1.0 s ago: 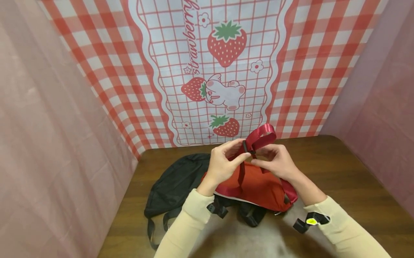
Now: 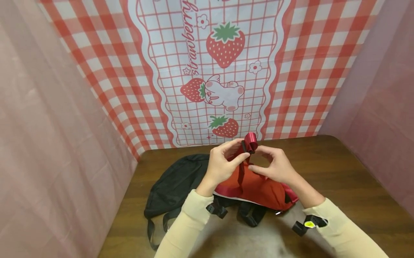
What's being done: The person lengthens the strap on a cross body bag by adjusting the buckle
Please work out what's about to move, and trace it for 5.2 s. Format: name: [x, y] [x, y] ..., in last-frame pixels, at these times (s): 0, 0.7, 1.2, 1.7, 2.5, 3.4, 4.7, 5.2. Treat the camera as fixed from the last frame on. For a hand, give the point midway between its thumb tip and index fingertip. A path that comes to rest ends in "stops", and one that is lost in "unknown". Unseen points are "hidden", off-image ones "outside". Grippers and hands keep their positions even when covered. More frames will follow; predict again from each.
left hand: [250, 147] [251, 148] [249, 148] [249, 149] [247, 155] [245, 152] [242, 147] [241, 145]
right hand: [252, 159] [251, 161] [255, 161] [257, 161] [248, 156] [248, 143] [245, 161] [243, 162]

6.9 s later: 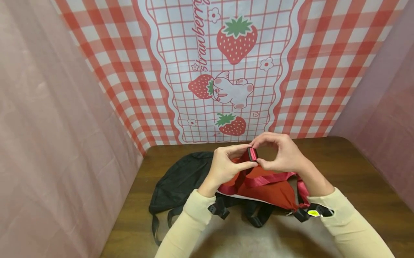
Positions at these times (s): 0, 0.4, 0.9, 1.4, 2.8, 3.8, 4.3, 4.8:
right hand: [258, 154] [262, 147] [264, 137] [265, 136] [250, 161] [258, 154] [260, 146] [266, 138]

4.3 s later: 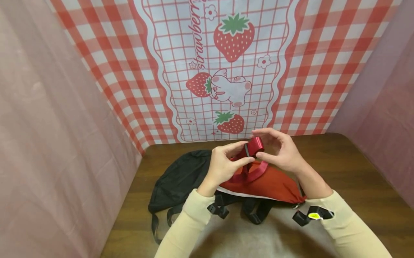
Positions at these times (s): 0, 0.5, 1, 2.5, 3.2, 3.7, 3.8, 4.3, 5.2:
right hand: [258, 144] [264, 136] [250, 159] [257, 150] [262, 137] [253, 158] [253, 160] [252, 162] unknown

